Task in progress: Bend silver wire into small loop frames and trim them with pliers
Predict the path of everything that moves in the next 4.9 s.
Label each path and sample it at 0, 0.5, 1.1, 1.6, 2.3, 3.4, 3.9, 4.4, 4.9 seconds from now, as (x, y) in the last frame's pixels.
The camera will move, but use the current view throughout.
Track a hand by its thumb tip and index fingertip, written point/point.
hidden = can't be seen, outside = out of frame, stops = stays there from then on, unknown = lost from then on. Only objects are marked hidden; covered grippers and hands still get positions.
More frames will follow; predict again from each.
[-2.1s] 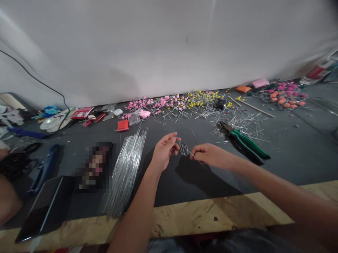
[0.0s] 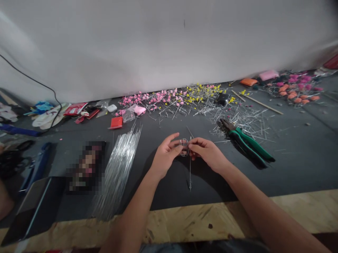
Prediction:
small bent silver wire frame: (184, 147) (178, 145) (178, 144) (178, 145) (175, 145) hidden (173, 144) stops
long silver wire with twisted end: (190, 167) (191, 168) (185, 167) (189, 169) (204, 172) (195, 175) (199, 174) (190, 145) (174, 145)
left hand: (183, 147)/(180, 135) (176, 142)/(175, 137) (176, 142)/(176, 137) (175, 143)/(176, 137) (174, 143)/(174, 138) (189, 153)/(193, 151) (190, 152)/(191, 148) (184, 152)/(191, 147) (179, 151)/(188, 147)
right hand: (189, 146)/(188, 147) (191, 144)/(188, 142) (191, 144)/(190, 141) (192, 145)/(191, 142) (193, 144)/(195, 143) (187, 155)/(188, 154) (191, 147)/(194, 147) (192, 146)/(192, 146) (189, 149)/(192, 155)

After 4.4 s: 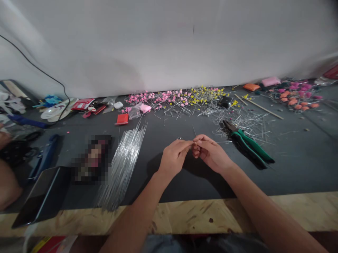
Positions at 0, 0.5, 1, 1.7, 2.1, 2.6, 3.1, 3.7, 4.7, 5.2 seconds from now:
long silver wire with twisted end: (194, 143) (178, 143) (178, 144) (177, 143) (177, 144) (179, 145) (180, 147) (181, 146) (176, 146) (176, 149)
right hand: (197, 142)/(196, 142) (194, 145)/(196, 151) (196, 145)/(197, 149) (196, 150)/(198, 151) (194, 149)/(196, 151) (195, 151)/(196, 152) (194, 146)/(196, 147) (195, 141)/(194, 143) (191, 146)/(193, 148) (191, 145)/(190, 149)

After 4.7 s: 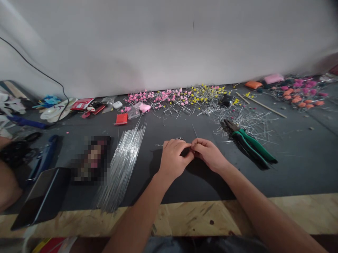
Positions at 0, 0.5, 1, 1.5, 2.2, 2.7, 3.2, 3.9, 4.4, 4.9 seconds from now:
long silver wire with twisted end: (176, 146) (175, 149) (183, 156) (192, 164) (206, 162) (202, 167) (198, 168) stops
left hand: (191, 151)/(191, 148) (189, 149)/(191, 146) (191, 147)/(193, 143) (192, 148)/(193, 143) (190, 148)/(191, 147) (187, 142)/(192, 144) (186, 141)/(190, 145) (185, 140)/(192, 143) (186, 141)/(190, 146) (187, 142)/(189, 148)
right hand: (191, 147)/(193, 149) (191, 145)/(191, 149) (193, 144)/(192, 147) (193, 143)/(193, 148) (192, 149)/(193, 146) (189, 147)/(192, 151) (187, 146)/(187, 149) stops

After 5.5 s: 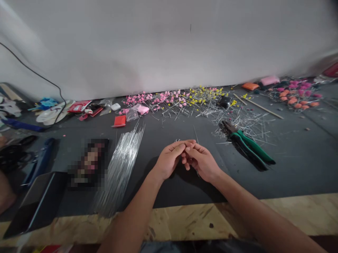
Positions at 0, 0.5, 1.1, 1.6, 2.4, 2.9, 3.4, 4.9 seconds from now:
left hand: (186, 146)/(193, 146) (186, 146)/(191, 148) (185, 146)/(189, 146) (183, 146)/(188, 148) (185, 146)/(189, 150) (184, 144)/(189, 144) (184, 145)/(185, 143) (186, 153)/(186, 156)

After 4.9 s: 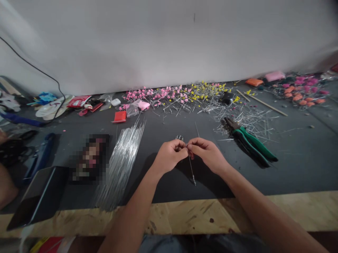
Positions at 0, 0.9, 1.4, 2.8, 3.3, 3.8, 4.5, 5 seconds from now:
small bent silver wire frame: (180, 138) (180, 138) (180, 138) (180, 144) (180, 145) (180, 144) (185, 144) (181, 140)
long silver wire with twisted end: (191, 167) (189, 173) (190, 162) (195, 152) (196, 142) (195, 142) (201, 143) (200, 180)
left hand: (187, 149)/(187, 153) (186, 155)/(186, 157) (176, 141)/(178, 131) (182, 141)/(178, 137) (181, 140)/(176, 137) (182, 140)/(177, 137) (182, 142)/(184, 136) (179, 143)/(176, 137)
right hand: (189, 146)/(188, 149) (192, 152)/(192, 155) (197, 139)/(199, 143) (204, 135)/(204, 133) (215, 130)/(217, 128) (213, 133)/(215, 132) (224, 131)/(226, 129) (189, 150)/(190, 153)

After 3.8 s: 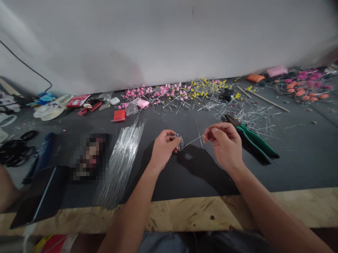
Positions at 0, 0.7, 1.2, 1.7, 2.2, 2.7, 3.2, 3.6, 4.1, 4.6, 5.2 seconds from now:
small bent silver wire frame: (179, 142) (184, 142) (178, 139) (176, 162) (177, 162) (182, 140) (182, 138) (185, 140) (188, 142) (191, 138) (190, 138)
long silver wire with twisted end: (195, 140) (200, 141) (200, 178) (206, 186) (206, 191) (193, 174) (199, 173) (197, 167) (198, 166) (198, 166) (204, 169)
left hand: (181, 138)/(176, 135) (182, 140)/(183, 134) (179, 141)/(175, 135) (176, 153)/(161, 157) (180, 156)/(173, 158) (182, 138)/(184, 135) (181, 137)/(183, 135) (185, 139)/(186, 135) (191, 144)/(193, 139) (188, 142)/(189, 137) (187, 141)/(188, 137)
right hand: (213, 130)/(215, 129) (224, 128)/(226, 126) (189, 148)/(190, 151) (183, 165)/(185, 167) (181, 164)/(184, 167) (186, 147)/(186, 150) (188, 146)/(188, 148) (189, 145)/(189, 146) (192, 141)/(195, 143) (191, 142)/(195, 142) (189, 143)/(194, 142)

